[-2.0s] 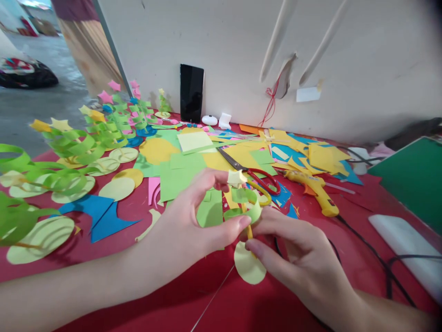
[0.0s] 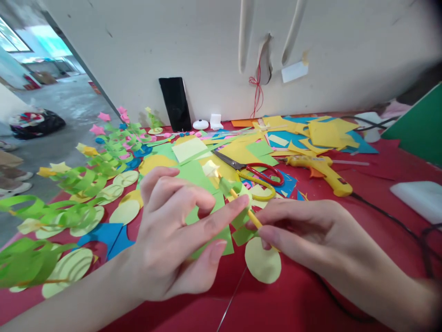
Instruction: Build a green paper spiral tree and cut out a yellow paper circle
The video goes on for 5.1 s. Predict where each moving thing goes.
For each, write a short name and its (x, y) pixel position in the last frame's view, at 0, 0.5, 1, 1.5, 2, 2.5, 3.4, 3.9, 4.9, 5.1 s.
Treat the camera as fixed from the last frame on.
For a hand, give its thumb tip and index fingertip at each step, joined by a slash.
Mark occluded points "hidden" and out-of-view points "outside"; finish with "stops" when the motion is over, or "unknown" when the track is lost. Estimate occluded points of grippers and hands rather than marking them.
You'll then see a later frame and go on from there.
green paper spiral tree with yellow stick and star: (236, 197) (238, 197) (239, 197) (231, 208) (231, 210) (231, 211) (244, 201) (241, 210) (247, 177) (257, 171)
left hand: (210, 231)/(254, 206) (212, 237)/(252, 212) (217, 237)/(238, 233) (232, 220)/(217, 221) (232, 223)/(221, 220) (232, 220)/(216, 229) (232, 222)/(244, 226) unknown
right hand: (256, 229)/(252, 235) (259, 232)/(259, 243) (257, 225)/(254, 235) (253, 242)/(255, 252) (254, 247)/(253, 256) (254, 245)/(250, 252) (265, 223)/(263, 222) (269, 223)/(268, 230) (262, 212)/(261, 218) (268, 203)/(261, 210)

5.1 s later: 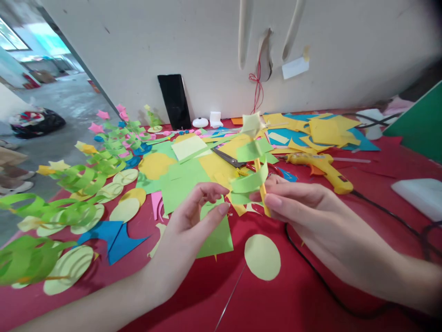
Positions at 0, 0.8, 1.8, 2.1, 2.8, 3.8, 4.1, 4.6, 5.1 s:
green paper spiral tree with yellow stick and star: (256, 168) (255, 177) (251, 184) (241, 185) (231, 189) (239, 175) (234, 182) (232, 187) (233, 188)
left hand: (226, 202)/(229, 194) (247, 224)/(249, 229) (249, 226)/(252, 225) (246, 222)/(248, 227) (242, 219)/(248, 224) (235, 210)/(233, 208) (238, 213)/(232, 212) (240, 216)/(236, 217) (241, 216)/(237, 215)
right hand: (267, 200)/(261, 207) (257, 199)/(254, 207) (246, 217)/(242, 226) (247, 212)/(243, 211) (243, 225)/(248, 230) (251, 209)/(257, 221) (244, 223)/(253, 227) (241, 225)/(245, 229) (240, 233)/(243, 233)

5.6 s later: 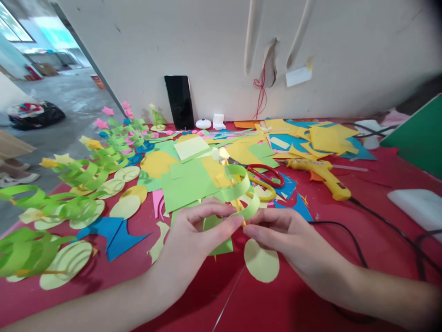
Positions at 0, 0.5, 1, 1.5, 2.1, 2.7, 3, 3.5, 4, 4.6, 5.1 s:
green paper spiral tree with yellow stick and star: (236, 189) (236, 189) (244, 197) (248, 197) (247, 197) (244, 200) (245, 200) (246, 204) (248, 205) (242, 203) (241, 202)
left hand: (242, 216)/(239, 216) (244, 217)/(243, 218) (247, 229)/(246, 234) (253, 233)/(251, 238) (252, 229)/(249, 237) (249, 230)/(242, 243) (251, 229)/(250, 238) (251, 232)/(247, 244) (250, 235)/(245, 244) (249, 231)/(240, 241) (247, 231)/(237, 241)
right hand: (241, 229)/(243, 236) (241, 229)/(248, 244) (253, 217)/(250, 216) (248, 220)/(254, 230) (247, 214)/(249, 222) (241, 221)/(251, 227) (244, 221)/(247, 227) (246, 215)/(246, 226) (246, 214)/(248, 229) (288, 207)/(286, 212) (322, 172)/(321, 168)

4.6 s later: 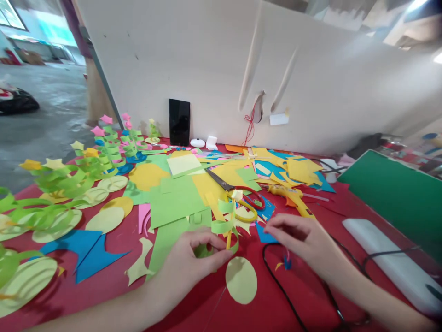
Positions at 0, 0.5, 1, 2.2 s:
green paper spiral tree with yellow stick and star: (229, 222) (228, 221) (228, 219) (228, 207)
yellow hot glue gun: (293, 197) (293, 197) (314, 191) (287, 219)
right hand: (267, 228)/(266, 233) (296, 199)/(296, 196) (305, 209)/(308, 205) (280, 238)/(294, 239)

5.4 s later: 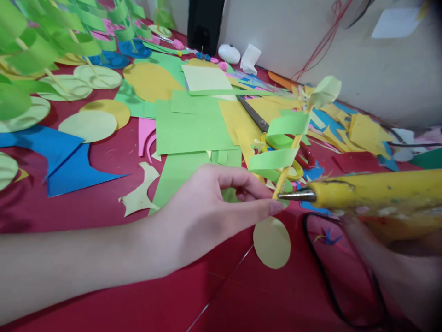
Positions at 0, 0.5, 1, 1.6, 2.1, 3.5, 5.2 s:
green paper spiral tree with yellow stick and star: (289, 149) (289, 149) (282, 153) hidden (356, 139) (342, 148) (287, 125)
yellow hot glue gun: hidden hidden (366, 163) outside stops

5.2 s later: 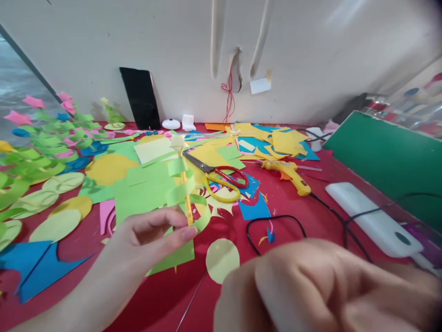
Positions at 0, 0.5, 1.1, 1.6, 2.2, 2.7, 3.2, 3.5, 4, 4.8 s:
green paper spiral tree with yellow stick and star: (185, 186) (186, 187) (197, 198) (210, 213) (213, 212) (211, 212) (210, 212) (209, 213) (205, 214) (205, 221)
left hand: (194, 233)/(184, 236) (192, 233)/(183, 233) (201, 235)/(190, 247) (210, 251)/(204, 264) (212, 257)/(196, 257) (204, 248)/(192, 254) (205, 236)/(186, 249) (199, 234)/(175, 236) (197, 236)/(174, 230) (203, 243)/(177, 236)

